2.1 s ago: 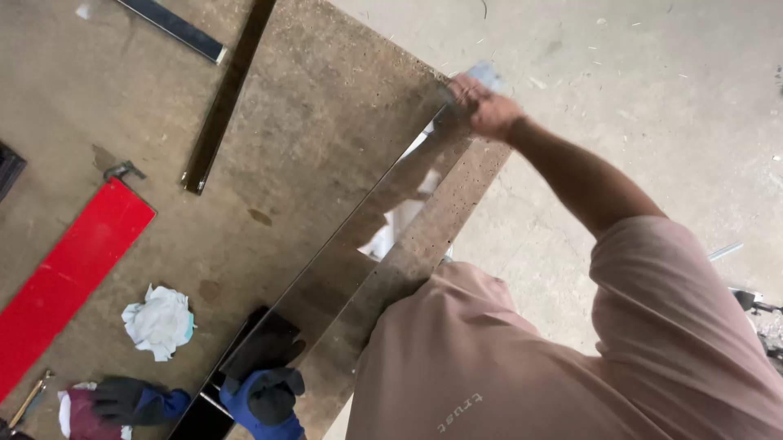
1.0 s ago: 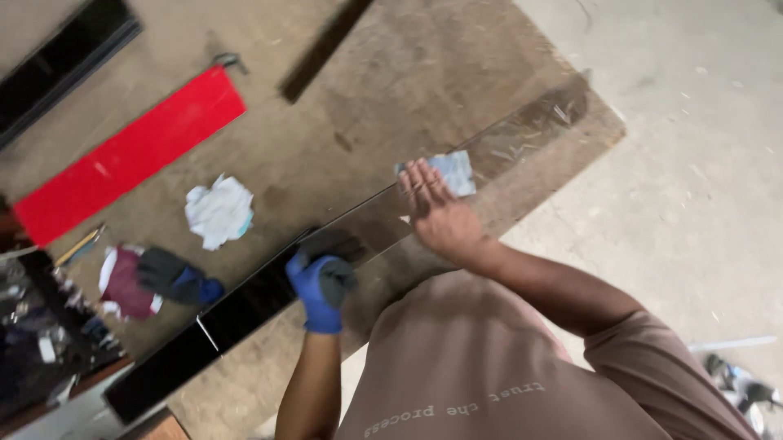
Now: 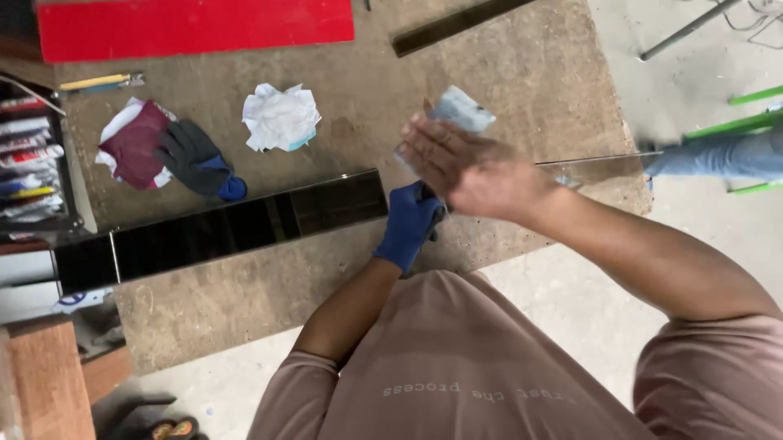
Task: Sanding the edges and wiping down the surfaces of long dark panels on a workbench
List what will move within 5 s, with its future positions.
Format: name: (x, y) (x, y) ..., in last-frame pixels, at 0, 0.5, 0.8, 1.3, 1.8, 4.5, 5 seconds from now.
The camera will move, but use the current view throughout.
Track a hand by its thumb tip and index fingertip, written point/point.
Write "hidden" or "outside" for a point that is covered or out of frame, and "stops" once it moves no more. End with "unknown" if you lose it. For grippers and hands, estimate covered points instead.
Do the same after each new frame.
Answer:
long tinted glass panel: (544, 174) (537, 194) (535, 148) (541, 174) (544, 180) hidden hidden
blue-grey sandpaper piece: (453, 116) (529, 132) (627, 101) (483, 202) (477, 207) (630, 137) (588, 151)
blue and black work glove: (411, 222) (407, 226) (372, 168) (389, 200) (391, 209) hidden hidden
left hand: (443, 202)/(438, 219) (432, 213)/(434, 213) (407, 152)/(422, 134) (429, 204)/(449, 134) (451, 205)/(450, 166) unknown
right hand: (431, 185)/(414, 168) (512, 159)/(494, 139) (654, 91)/(663, 52) (483, 242)/(452, 209) (470, 249)/(445, 212) (699, 113)/(657, 100) (607, 149)/(601, 129)

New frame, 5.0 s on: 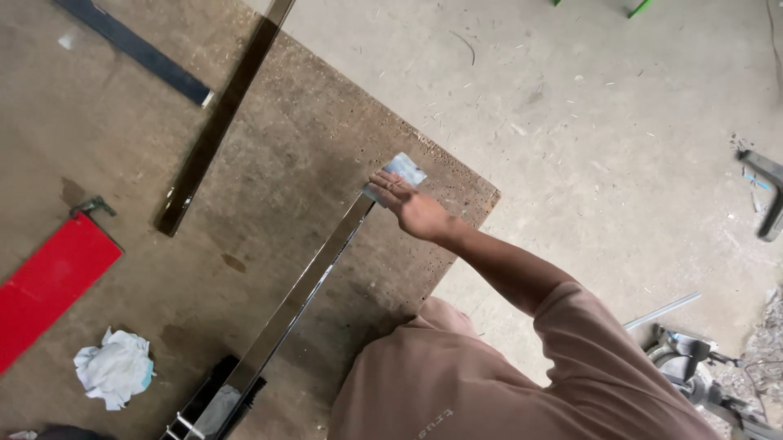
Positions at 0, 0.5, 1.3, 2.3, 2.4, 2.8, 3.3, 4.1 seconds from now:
long tinted glass panel: hidden (278, 330) (265, 330) (273, 315) (276, 315) (276, 324) (281, 313) outside
blue-grey sandpaper piece: (399, 175) (368, 231) (314, 268) (270, 100) (255, 110) (165, 206) stops
right hand: (390, 199)/(369, 185) (348, 286)/(322, 269) (287, 340)/(255, 326) (267, 102)/(238, 103) (253, 105)/(221, 106) (167, 143)/(165, 130) (346, 148)/(349, 151) (209, 362)/(247, 362)

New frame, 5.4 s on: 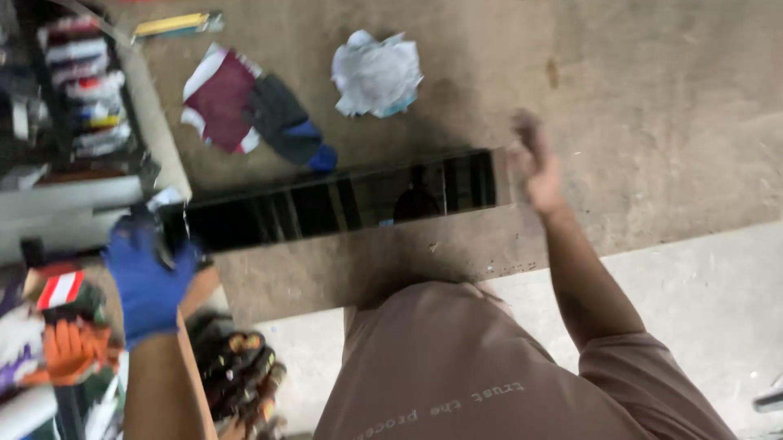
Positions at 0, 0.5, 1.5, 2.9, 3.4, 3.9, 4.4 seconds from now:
long tinted glass panel: (349, 199) (329, 200) stops
blue and black work glove: (149, 271) (163, 244) (316, 273) outside (232, 58) stops
left hand: (187, 244)/(153, 218) (155, 194)/(165, 204) (316, 229)/(334, 219) (167, 55)/(184, 44) (221, 35)/(217, 21) (176, 7)/outside (126, 51)/(127, 40)
right hand: (514, 148)/(527, 115) (507, 149)/(492, 129) (309, 198)/(330, 228) (159, 53)/(147, 4) (149, 183)/(153, 152) (179, 250)/(109, 193) (368, 102)/(362, 46)

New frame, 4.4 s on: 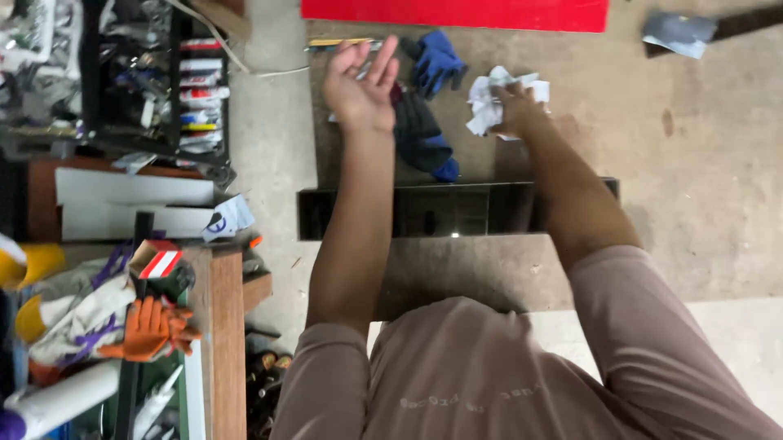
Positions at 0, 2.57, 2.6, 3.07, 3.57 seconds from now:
white rag: (505, 103) (580, 429) outside outside (626, 219)
left hand: (350, 56)/(350, 48) (542, 434)/(532, 396) outside/(535, 406) (597, 413)/(593, 381) (704, 370)/(705, 334)
right hand: (489, 133)/(491, 86) (581, 394)/(576, 397) (582, 412)/(582, 420) outside (630, 233)/(618, 228)

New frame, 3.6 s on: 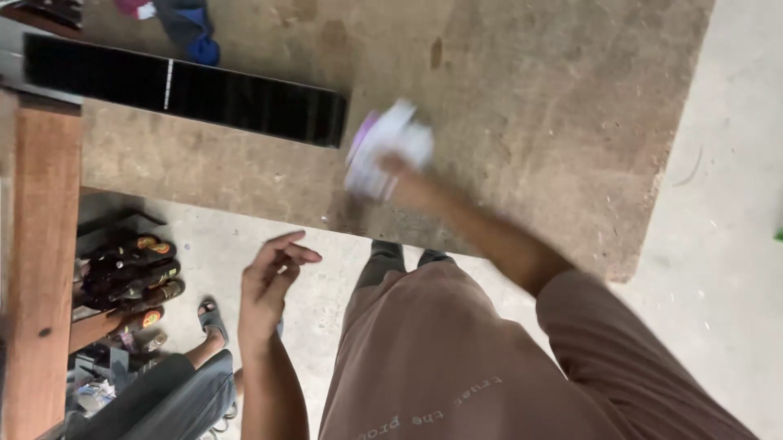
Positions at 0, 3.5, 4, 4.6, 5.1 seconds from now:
long tinted glass panel: (186, 89) (186, 89) (186, 89) (197, 78) (206, 78)
white rag: (388, 149) (528, 216) (491, 106) (330, 128) (344, 128)
left hand: (291, 270)/(301, 238) outside (45, 36)/(43, 20) outside (11, 21)/(13, 11)
right hand: (395, 166)/(390, 160) (513, 239)/(534, 218) (509, 118)/(505, 99) (308, 88)/(325, 89) (340, 92)/(351, 98)

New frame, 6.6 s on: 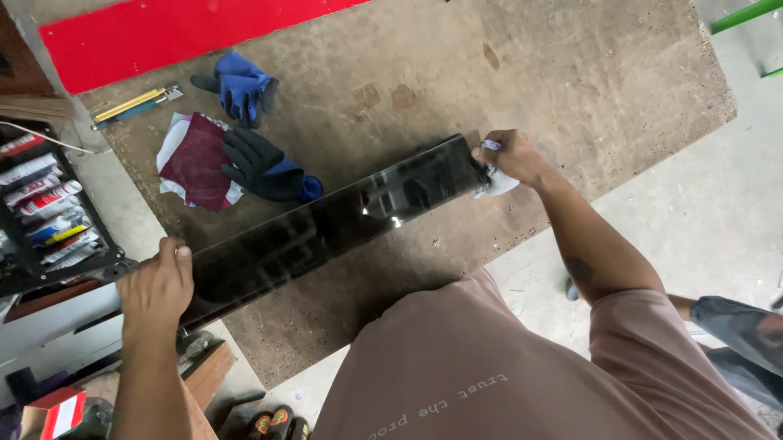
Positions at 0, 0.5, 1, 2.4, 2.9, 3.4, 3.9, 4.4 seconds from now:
long tinted glass panel: (330, 230) (414, 251) (410, 245) (480, 215) (478, 213) (476, 217) (479, 218) (453, 223)
white rag: (495, 175) (611, 181) (633, 237) (545, 360) (457, 253) (384, 309) (483, 218) (550, 169)
left hand: (185, 251)/(177, 248) (343, 248)/(325, 264) (410, 253)/(390, 268) (377, 319)/(390, 295) (328, 316)/(382, 284) (312, 316)/(363, 287) (344, 312)/(384, 291) (359, 311)/(384, 292)
right hand: (475, 152)/(489, 159) (591, 154)/(594, 145) (636, 208)/(617, 201) (552, 379)/(536, 348) (456, 282)/(454, 260) (385, 333)/(378, 290) (464, 263)/(470, 262) (525, 205)/(531, 205)

